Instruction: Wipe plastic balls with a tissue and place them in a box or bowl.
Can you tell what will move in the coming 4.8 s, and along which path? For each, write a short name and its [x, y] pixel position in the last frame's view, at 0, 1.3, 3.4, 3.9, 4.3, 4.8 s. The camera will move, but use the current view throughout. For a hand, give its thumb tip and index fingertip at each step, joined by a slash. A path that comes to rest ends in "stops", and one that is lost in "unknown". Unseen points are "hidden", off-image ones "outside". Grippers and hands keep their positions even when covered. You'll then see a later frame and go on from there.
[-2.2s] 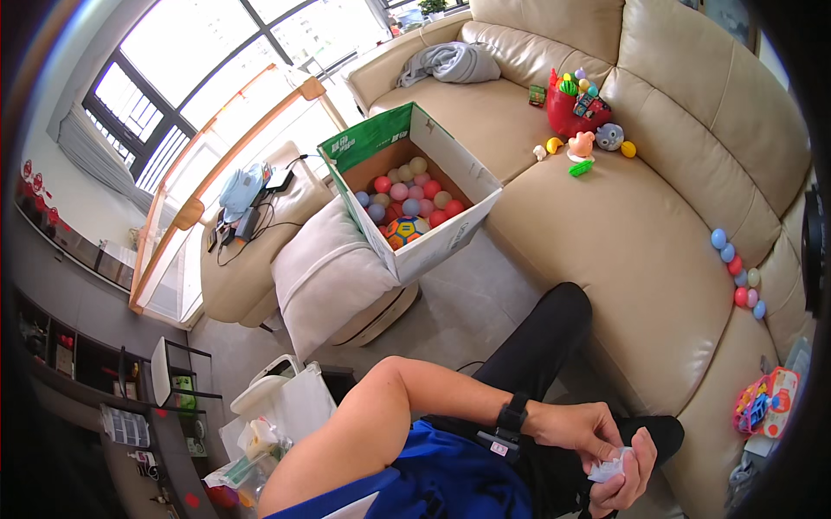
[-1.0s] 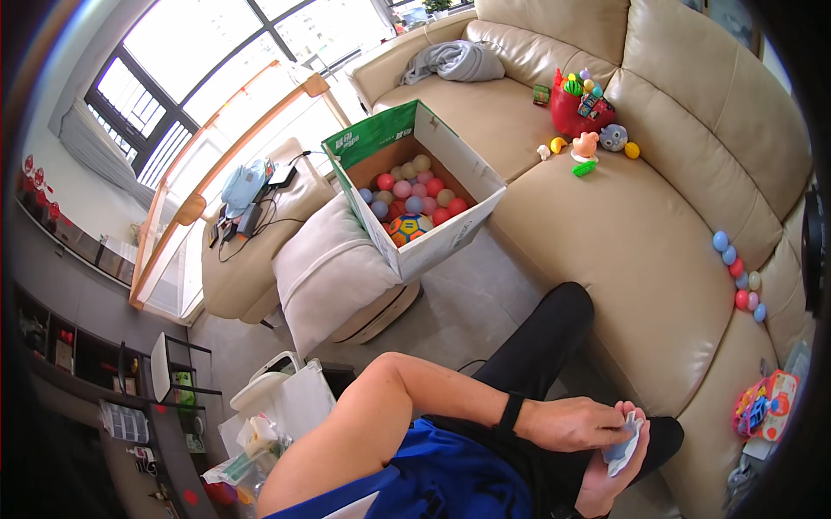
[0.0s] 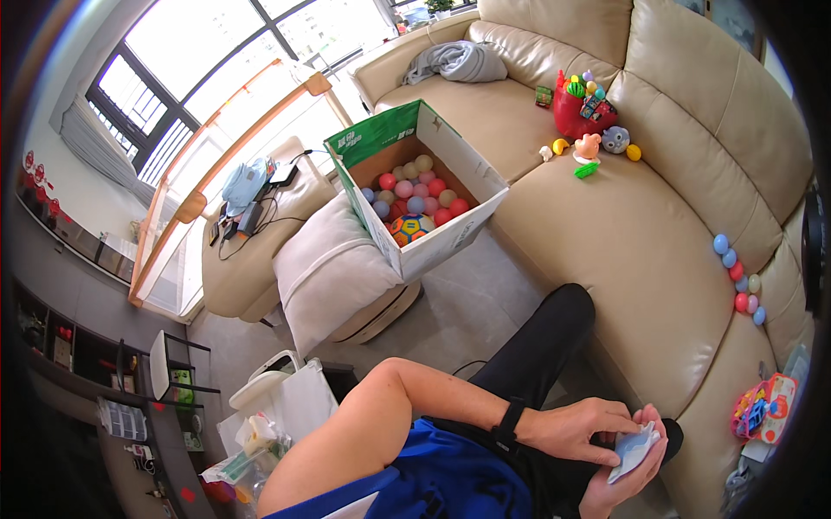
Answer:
white tissue: [634, 452] [631, 441] [641, 458] [650, 450] [688, 430] [649, 443]
light blue plastic ball: [626, 448] [609, 456] hidden hidden hidden hidden
light blue plastic ball: [721, 244] [721, 244] [721, 244] [718, 229] [694, 316] [638, 432]
left hand: [613, 460]/[636, 436] [583, 469]/[618, 443] [702, 230]/[717, 208] [710, 239]/[717, 223] [698, 288]/[690, 313] [639, 416]/[653, 424]
right hand: [661, 446]/[656, 416] [649, 437]/[639, 412] [661, 448]/[652, 434] [666, 444]/[658, 430] [710, 431]/[707, 405] [660, 435]/[661, 410]

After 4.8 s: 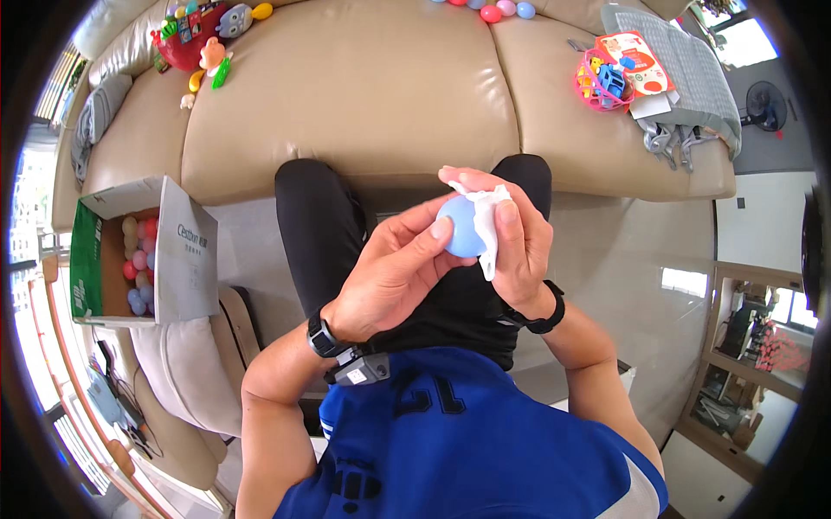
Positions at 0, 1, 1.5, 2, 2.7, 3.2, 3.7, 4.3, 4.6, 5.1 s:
white tissue: [488, 226] [476, 244] [499, 231] [461, 254] [458, 274] [479, 270] [466, 295] [504, 242] [490, 278] [489, 267]
light blue plastic ball: [462, 227] [464, 243] [465, 252] hidden hidden [440, 274] [441, 275] [443, 275] [435, 295] [420, 300]
left hand: [440, 216]/[475, 199] [468, 255]/[476, 219] [469, 252]/[489, 218] [470, 243]/[480, 223] [458, 245]/[485, 230] [480, 269]/[491, 236] [461, 252]/[488, 253] [471, 270]/[468, 226] [476, 280]/[492, 247] [474, 266]/[482, 241]
right hand: [492, 207]/[461, 182] [483, 216]/[466, 195] [516, 208]/[472, 193] [480, 234]/[458, 209] [465, 264]/[454, 244] [484, 267]/[476, 226] [485, 302]/[462, 261] [528, 229]/[489, 194] [506, 279]/[489, 236] [510, 258]/[489, 216]

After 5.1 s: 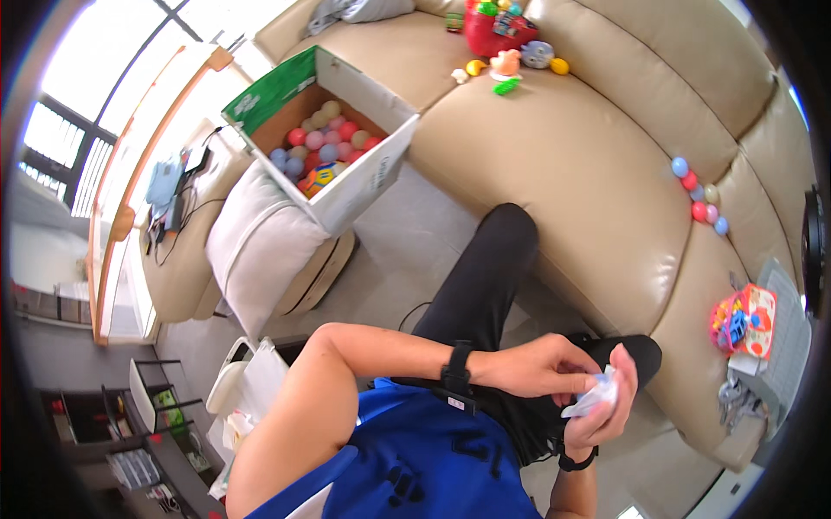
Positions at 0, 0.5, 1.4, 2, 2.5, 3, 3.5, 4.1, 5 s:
white tissue: [595, 396] [596, 361] [666, 350] [707, 259] [714, 238] [648, 336] [602, 350] [582, 366] [593, 356]
light blue plastic ball: [597, 385] [569, 377] [316, 114] hidden hidden hidden hidden hidden hidden
light blue plastic ball: [721, 226] [721, 226] [721, 226] [721, 226] [691, 255] [627, 304] [558, 311] [568, 351] [579, 350]
left hand: [590, 388]/[599, 375] [555, 384]/[583, 369] [482, 187]/[498, 190] [535, 182]/[541, 188] [536, 176]/[541, 185] [590, 308]/[611, 260] [551, 338]/[571, 289] [564, 360]/[583, 342] [577, 356]/[589, 336]
right hand: [613, 399]/[620, 363] [604, 354]/[584, 333] [683, 336]/[671, 324] [706, 247]/[707, 245] [715, 223]/[713, 219] [663, 322]/[644, 296] [644, 343]/[602, 310] [600, 363]/[594, 328] [613, 345]/[599, 323]

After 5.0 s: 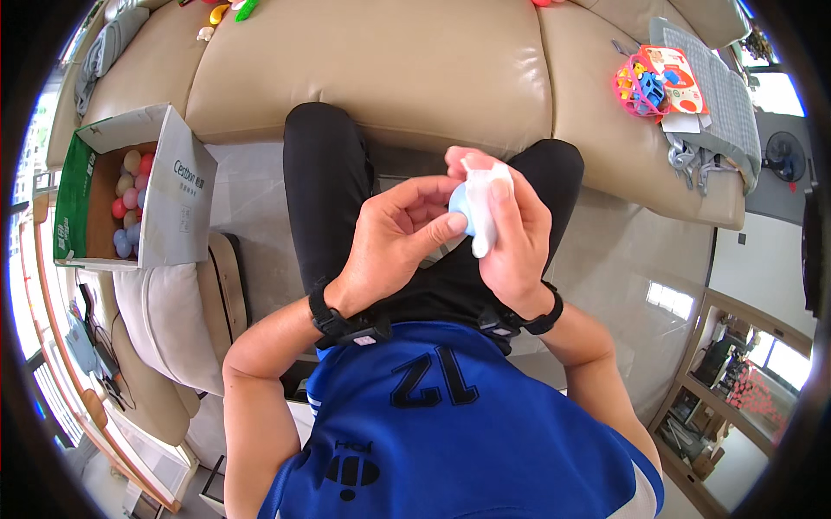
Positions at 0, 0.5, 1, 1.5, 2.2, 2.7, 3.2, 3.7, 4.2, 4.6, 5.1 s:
white tissue: [484, 205] [482, 238] [464, 260] [487, 204] [468, 207] [474, 207] [469, 206] [473, 208] [420, 262] [450, 224] [502, 187]
light blue plastic ball: [465, 206] [474, 222] [471, 220] [468, 219] [460, 208] [455, 201] [455, 215] [454, 222] [447, 236] [440, 247] [138, 182]
left hand: [461, 218]/[467, 184] [473, 242]/[486, 203] [461, 224]/[480, 209] [454, 213]/[466, 188] [454, 203]/[468, 182] [466, 222]/[459, 177] [456, 232]/[457, 187] [433, 197]/[460, 192] [420, 208]/[445, 210] [428, 217]/[456, 222] [122, 204]/[148, 156]
right hand: [500, 179]/[467, 163] [484, 225]/[478, 186] [478, 238]/[465, 198] [514, 175]/[465, 155] [489, 183]/[463, 150] [494, 179]/[465, 155] [474, 180]/[452, 160] [485, 176]/[455, 153] [431, 235]/[419, 201] [459, 194]/[429, 178] [515, 160]/[485, 152]

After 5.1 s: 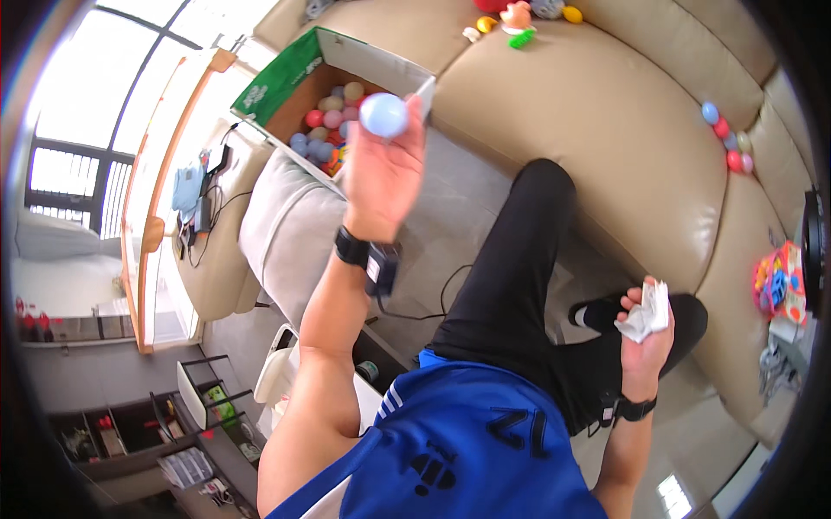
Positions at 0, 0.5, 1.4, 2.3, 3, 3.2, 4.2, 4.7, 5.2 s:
white tissue: [645, 313] [715, 301] [712, 123] [639, 362] [652, 299] [651, 316] [620, 310] [632, 316] [620, 308]
light blue plastic ball: [710, 113] [710, 113] [720, 100] [642, 327] [607, 295] [622, 320] [614, 318] [625, 322] [616, 313]
left hand: [357, 121]/[406, 103] [489, 156]/[517, 160] [508, 180]/[517, 189] [608, 347]/[641, 298] [595, 315]/[606, 267] [602, 332]/[618, 294] [599, 320]/[613, 301] [600, 308]/[621, 304] [601, 293]/[619, 300]
right hand: [666, 297]/[649, 278] [730, 286]/[715, 270] [709, 117]/[714, 103] [662, 330]/[623, 319] [679, 280]/[655, 252] [681, 292]/[657, 255] [631, 282]/[608, 255] [658, 294]/[639, 261] [634, 299]/[626, 268]

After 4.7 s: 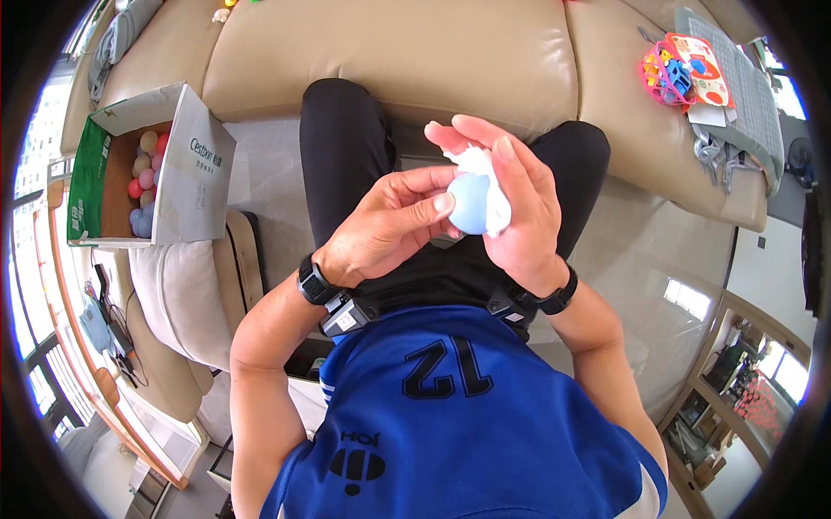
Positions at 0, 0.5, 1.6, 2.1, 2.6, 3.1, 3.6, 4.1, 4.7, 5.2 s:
white tissue: [488, 186] [467, 185] [485, 181] [498, 169] [495, 193] [472, 209] [477, 154] [566, 160] [608, 57] [577, 9]
light blue plastic ball: [470, 202] [455, 197] [471, 187] [487, 197] [479, 202] [468, 203] [458, 203] [99, 203] hidden hidden
left hand: [444, 198]/[475, 176] [440, 180]/[473, 174] [469, 199]/[473, 152] [478, 214]/[486, 167] [475, 214]/[486, 186] [448, 179]/[487, 188] [418, 172]/[476, 179] [117, 195]/[136, 152] [316, 119]/[332, 121] [327, 119]/[342, 125]
right hand: [506, 144]/[461, 119] [477, 166]/[448, 137] [509, 152]/[484, 123] [512, 147]/[479, 120] [508, 176]/[477, 140] [475, 191]/[465, 157] [500, 133]/[465, 123] [581, 121]/[557, 116] [596, 33]/[594, 39] outside/[570, 0]

